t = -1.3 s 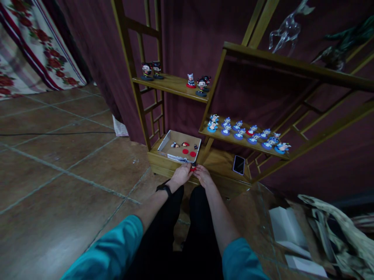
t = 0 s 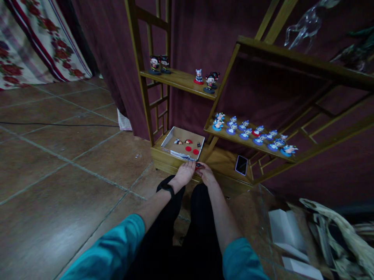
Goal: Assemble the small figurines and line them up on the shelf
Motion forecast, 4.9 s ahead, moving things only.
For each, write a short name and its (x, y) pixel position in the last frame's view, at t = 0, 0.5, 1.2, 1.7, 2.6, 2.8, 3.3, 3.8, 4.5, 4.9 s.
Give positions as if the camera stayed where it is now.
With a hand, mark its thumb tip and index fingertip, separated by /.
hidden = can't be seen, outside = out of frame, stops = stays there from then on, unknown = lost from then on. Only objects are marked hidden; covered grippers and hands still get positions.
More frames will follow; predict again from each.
small red figurine with black hair on a round red base: (198, 166) (196, 167) (194, 164) (194, 163) (194, 160) (195, 160) (195, 158) (196, 156) stops
left hand: (194, 170)/(196, 163) (195, 171)/(196, 164) (194, 169)/(195, 165) (194, 168)/(196, 164) (195, 164)/(195, 164) (195, 162)/(195, 163) (193, 158)/(195, 162) (192, 155)/(195, 158) (193, 157)/(193, 154) (193, 157)/(192, 153)
right hand: (198, 171)/(199, 163) (197, 171)/(199, 164) (196, 168)/(197, 163) (197, 167)/(198, 163) (198, 163)/(197, 163) (199, 163)/(198, 163) (198, 161)/(198, 160) stops

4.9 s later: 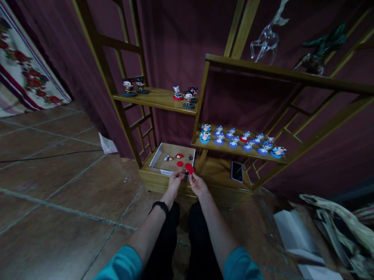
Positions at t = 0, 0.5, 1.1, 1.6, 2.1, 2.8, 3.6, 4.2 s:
small red figurine with black hair on a round red base: (189, 170) (189, 171) (187, 174) (188, 177) (191, 176) (193, 175) stops
left hand: (185, 175)/(184, 171) (186, 174)/(186, 172) (185, 174)/(183, 170) (187, 177)/(186, 171) (189, 178)/(188, 169) (191, 181)/(189, 172) (192, 184)/(190, 175) (180, 174)/(179, 170)
right hand: (192, 174)/(194, 173) (191, 176)/(193, 173) (191, 176)/(191, 174) (196, 174)/(191, 175) (200, 174)/(193, 172) (205, 174)/(197, 174) (205, 176)/(194, 174) (208, 176)/(196, 173)

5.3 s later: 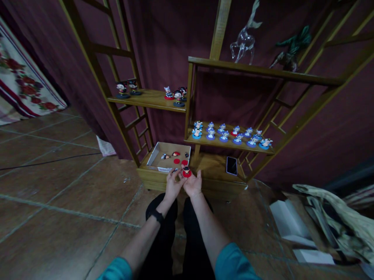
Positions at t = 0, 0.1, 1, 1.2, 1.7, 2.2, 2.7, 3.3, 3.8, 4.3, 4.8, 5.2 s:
left hand: (185, 179)/(181, 171) (186, 179)/(182, 170) (191, 184)/(188, 176) (191, 185)/(188, 178) (183, 178)/(179, 171) (184, 180)/(182, 173) (184, 180)/(182, 173) (185, 180)/(183, 173) (186, 181)/(184, 174) stops
right hand: (199, 170)/(189, 168) (197, 170)/(188, 168) (197, 169)/(186, 167) (198, 169)/(186, 167) (191, 172)/(185, 171) (186, 176)/(185, 174) (187, 175)/(186, 171) (188, 174)/(186, 169) (186, 174)/(187, 169) (187, 174)/(186, 171) (186, 175)/(185, 172) (184, 177)/(185, 172)

